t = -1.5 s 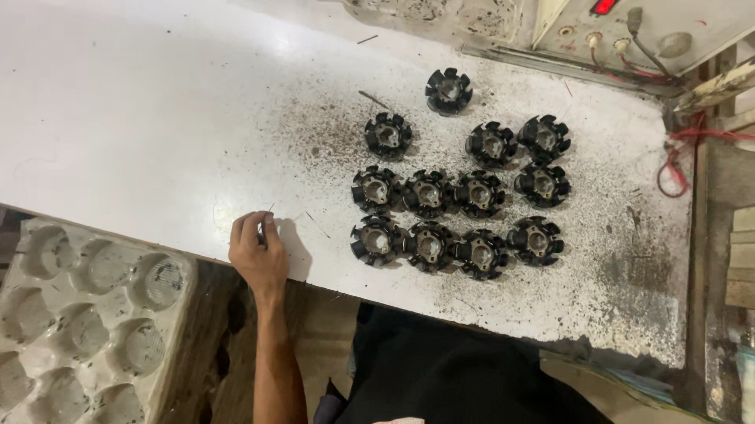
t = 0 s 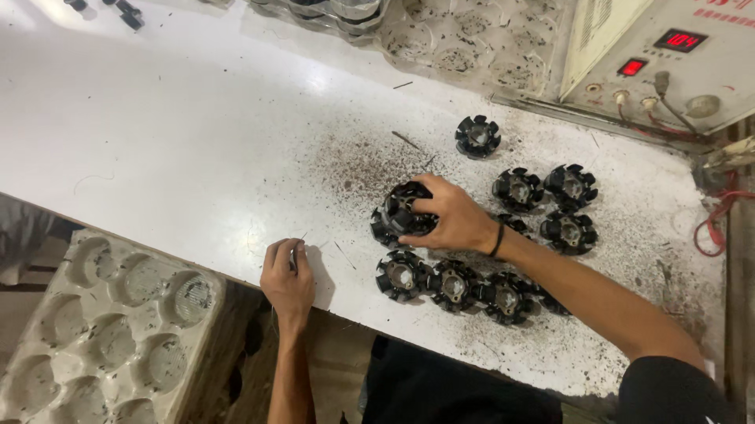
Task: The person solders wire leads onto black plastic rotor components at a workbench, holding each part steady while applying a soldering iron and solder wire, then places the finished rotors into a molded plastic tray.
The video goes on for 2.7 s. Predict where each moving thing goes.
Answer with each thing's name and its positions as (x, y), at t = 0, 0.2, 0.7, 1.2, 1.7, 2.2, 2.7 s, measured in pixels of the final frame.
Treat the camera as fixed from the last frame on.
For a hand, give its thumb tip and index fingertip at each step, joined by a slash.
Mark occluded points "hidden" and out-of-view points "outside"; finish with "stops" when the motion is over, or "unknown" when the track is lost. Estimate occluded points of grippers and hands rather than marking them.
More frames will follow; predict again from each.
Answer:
black plastic rotor: (409, 207) (390, 221) (390, 93) outside outside outside outside
black plastic rotor: (390, 226) (387, 229) (387, 104) outside outside outside outside
black plastic rotor: (401, 276) (401, 276) (401, 276) (401, 276) (398, 267) (395, 259) outside
left hand: (299, 243)/(298, 240) (299, 247)/(299, 242) (304, 249)/(303, 245) (316, 260)/(312, 254) (328, 270)/(322, 264) (319, 262)/(316, 258) (322, 253)/(317, 247)
right hand: (402, 242)/(407, 215) (391, 253)/(391, 225) (378, 131)/(381, 98) outside outside (401, 261)/(388, 249) outside

